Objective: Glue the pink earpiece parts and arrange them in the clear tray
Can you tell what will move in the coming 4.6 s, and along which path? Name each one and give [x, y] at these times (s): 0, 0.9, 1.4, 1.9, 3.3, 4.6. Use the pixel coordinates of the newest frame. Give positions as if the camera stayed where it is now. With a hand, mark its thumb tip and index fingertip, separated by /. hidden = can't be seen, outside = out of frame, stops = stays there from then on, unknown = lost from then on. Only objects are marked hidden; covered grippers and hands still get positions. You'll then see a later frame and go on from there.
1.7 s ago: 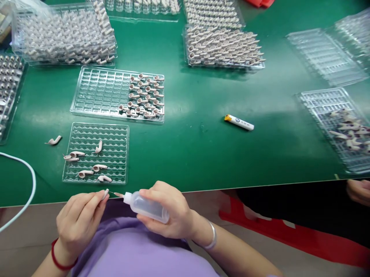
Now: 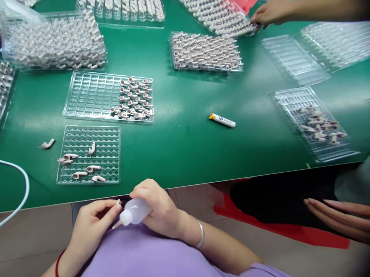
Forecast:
translucent glue bottle: [136, 211] [170, 162] [169, 162] [152, 174] [137, 206] [143, 199]
pink earpiece shell: [118, 203] [113, 98] [113, 101] stops
pink earpiece shell: [92, 148] [92, 148] [91, 143] [92, 164] [101, 193] [131, 226]
left hand: [121, 208]/[123, 208] [113, 96]/[114, 101] [98, 150]/[89, 142] [93, 170]/[94, 162] [97, 200]/[99, 190] [123, 230]/[134, 227]
right hand: [133, 204]/[132, 198] [154, 167]/[164, 157] [153, 167]/[164, 158] [146, 185]/[152, 165] [134, 215]/[129, 195] [133, 231]/[133, 199]

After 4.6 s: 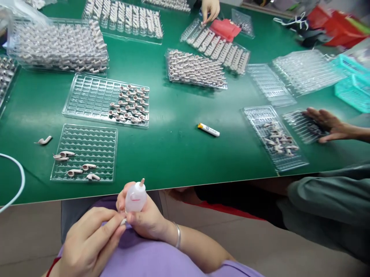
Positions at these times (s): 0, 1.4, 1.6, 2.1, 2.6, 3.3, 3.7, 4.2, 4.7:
translucent glue bottle: [136, 198] [167, 153] [167, 154] [169, 155] [172, 157] [146, 177] [132, 201] [126, 201] [134, 190]
pink earpiece shell: [123, 222] [115, 111] [110, 86] [108, 93] [116, 99] stops
pink earpiece shell: [75, 172] [75, 172] [75, 172] [75, 172] [72, 173] [85, 193] [92, 194] [109, 214] [107, 206]
left hand: [116, 226]/[126, 223] [112, 110]/[114, 114] [110, 87]/[112, 90] [106, 93]/[109, 94] [74, 173]/[71, 172] [84, 196]/[86, 191] [88, 202]/[92, 196] [105, 216]/[111, 213] [101, 210]/[108, 204]
right hand: [125, 226]/[126, 198] [157, 160]/[163, 148] [156, 161]/[163, 149] [159, 160]/[167, 148] [161, 162]/[168, 151] [141, 187]/[149, 166] [124, 215]/[127, 189] [115, 219]/[120, 192] [129, 218]/[131, 181]

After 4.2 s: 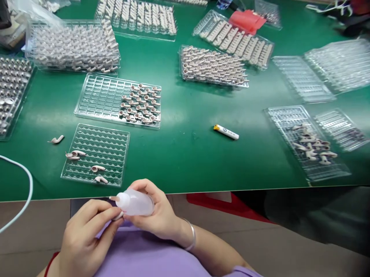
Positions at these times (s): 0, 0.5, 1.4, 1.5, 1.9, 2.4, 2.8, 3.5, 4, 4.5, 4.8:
translucent glue bottle: [136, 203] [145, 193] [145, 204] [145, 204] [157, 196] [149, 193] [150, 196] [161, 210] [156, 199] [148, 199] [148, 199]
pink earpiece shell: [119, 216] [117, 208] [107, 192] [107, 192] [108, 195] [130, 216] [134, 222] [135, 223] [135, 224] [134, 227] [134, 228]
left hand: [114, 218]/[121, 215] [110, 211]/[117, 206] [103, 198]/[109, 191] [103, 197]/[109, 191] [105, 201]/[109, 195] [126, 218]/[132, 214] [129, 224]/[139, 219] [124, 225]/[133, 221] [125, 224]/[135, 221] [124, 225]/[137, 221] [123, 227]/[138, 223]
right hand: [124, 221]/[130, 194] [140, 222]/[141, 183] [139, 216]/[141, 191] [139, 215]/[141, 192] [149, 211]/[152, 182] [136, 215]/[137, 191] [143, 225]/[136, 194] [137, 228]/[148, 205] [140, 227]/[141, 198] [139, 228]/[133, 199] [138, 229]/[134, 200]

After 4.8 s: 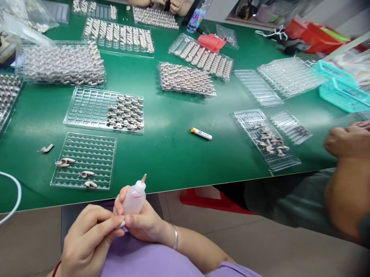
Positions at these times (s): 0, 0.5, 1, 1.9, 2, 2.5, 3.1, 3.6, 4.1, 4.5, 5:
translucent glue bottle: [135, 199] [135, 198] [135, 196] [169, 159] [170, 159] [172, 159] [173, 161] [172, 159] [148, 100] [122, 85] [120, 86]
pink earpiece shell: [121, 225] [120, 220] [120, 219] [104, 113] [104, 99] [110, 95] [114, 101] stops
pink earpiece shell: [68, 161] [68, 161] [68, 161] [68, 161] [68, 161] [68, 161] [68, 161] [64, 156] [82, 166] [64, 179] [69, 177]
left hand: [113, 227]/[125, 221] [113, 224]/[123, 219] [113, 223]/[123, 217] [104, 115]/[105, 112] [105, 103]/[106, 100] [110, 98]/[112, 98] [65, 156]/[62, 160] [63, 157]/[65, 156] [84, 169]/[81, 167] [67, 187]/[64, 180] [72, 186]/[69, 178]
right hand: [125, 225]/[123, 202] [125, 219]/[124, 199] [127, 218]/[124, 199] [156, 162]/[161, 156] [156, 162]/[160, 157] [157, 161]/[162, 156] [157, 165]/[164, 157] [157, 162]/[163, 155] [132, 109]/[135, 103] [110, 91]/[120, 93] [108, 91]/[117, 93]

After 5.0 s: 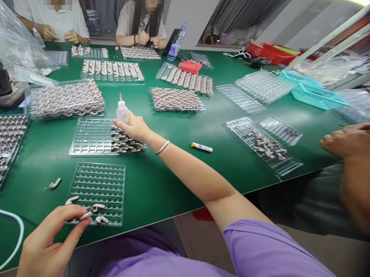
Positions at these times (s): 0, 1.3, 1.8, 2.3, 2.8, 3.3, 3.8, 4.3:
translucent glue bottle: [123, 114] [143, 157] [134, 218] [142, 231] [140, 238] [140, 238] [145, 235] [142, 222]
pink earpiece shell: [86, 215] [94, 235] [98, 233] [101, 231] [102, 231] [103, 231] [102, 232] [129, 253]
left hand: [86, 224]/[81, 215] [93, 242]/[94, 233] [100, 237]/[100, 233] [95, 241]/[101, 235] [96, 239]/[102, 234] [97, 239]/[102, 233] [96, 239]/[100, 234] [119, 263]/[128, 250]
right hand: [113, 121]/[120, 120] [133, 170]/[135, 155] [134, 239]/[133, 210] [140, 247]/[137, 220] [140, 252]/[132, 225] [139, 251]/[133, 224] [144, 249]/[138, 222] [138, 252]/[134, 219]

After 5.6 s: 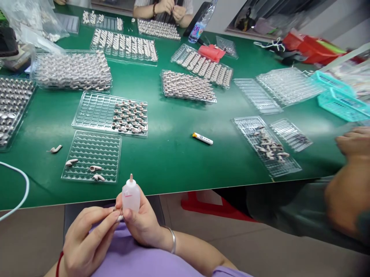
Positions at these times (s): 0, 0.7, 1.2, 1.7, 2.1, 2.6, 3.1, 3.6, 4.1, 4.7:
translucent glue bottle: [131, 196] [129, 198] [164, 196] [169, 200] [176, 179] [165, 167] [185, 163] [192, 166] [194, 167] [183, 171]
pink earpiece shell: [120, 219] [120, 217] [117, 208] [116, 209] [117, 209] [109, 195] [116, 89] [113, 93] [111, 90] hidden
left hand: [109, 222]/[119, 214] [108, 223]/[120, 216] [109, 214]/[116, 209] [109, 217]/[114, 213] [109, 218]/[116, 213] [111, 196]/[113, 193] [120, 88]/[116, 93] [116, 95]/[116, 91] [115, 92]/[115, 90] [72, 163]/[68, 168]
right hand: [125, 215]/[125, 194] [125, 214]/[122, 200] [160, 209]/[148, 189] [160, 213]/[154, 189] [168, 186]/[163, 173] [153, 174]/[157, 164] [178, 167]/[176, 158] [185, 168]/[184, 159] [187, 169]/[186, 160] [173, 175]/[174, 163]

